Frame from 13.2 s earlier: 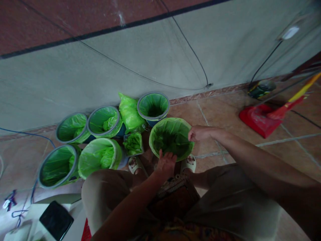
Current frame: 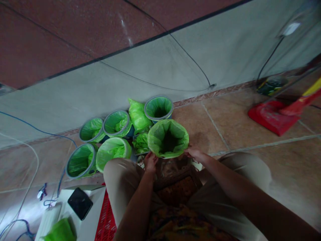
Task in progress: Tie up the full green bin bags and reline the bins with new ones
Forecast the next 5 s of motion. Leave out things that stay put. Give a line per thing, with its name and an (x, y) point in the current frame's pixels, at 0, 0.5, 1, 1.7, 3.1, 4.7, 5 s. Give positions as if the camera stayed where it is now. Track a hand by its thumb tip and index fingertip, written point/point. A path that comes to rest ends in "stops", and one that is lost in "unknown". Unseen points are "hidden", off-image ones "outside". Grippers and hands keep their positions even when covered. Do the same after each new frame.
left hand: (155, 153)/(153, 152) (152, 155)/(152, 152) (162, 157)/(165, 154) (163, 160)/(165, 151) (166, 161)/(166, 155) (166, 159)/(167, 159) (160, 155)/(162, 155)
right hand: (184, 150)/(184, 149) (188, 145)/(188, 144) (175, 156)/(174, 156) (176, 157)/(173, 154) (179, 155)/(175, 154) unknown

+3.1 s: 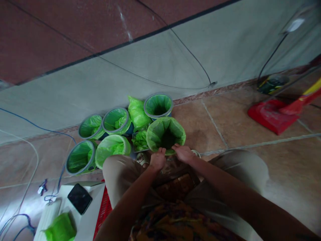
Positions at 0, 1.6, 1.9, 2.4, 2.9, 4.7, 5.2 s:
left hand: (164, 158)/(165, 152) (164, 156)/(166, 156) (159, 152)/(161, 152) (158, 154)/(162, 146) (164, 155)/(165, 154) (163, 157)/(165, 156) (160, 159)/(163, 151)

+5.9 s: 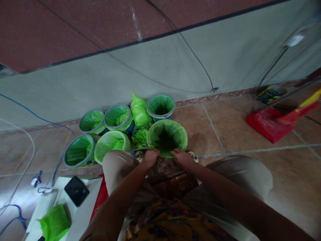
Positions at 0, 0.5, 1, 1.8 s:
left hand: (157, 155)/(158, 155) (158, 158)/(161, 151) (162, 160)/(164, 158) (168, 158)/(170, 157)
right hand: (176, 158)/(171, 154) (177, 151)/(174, 151) (178, 155)/(175, 156) (182, 147)/(180, 144)

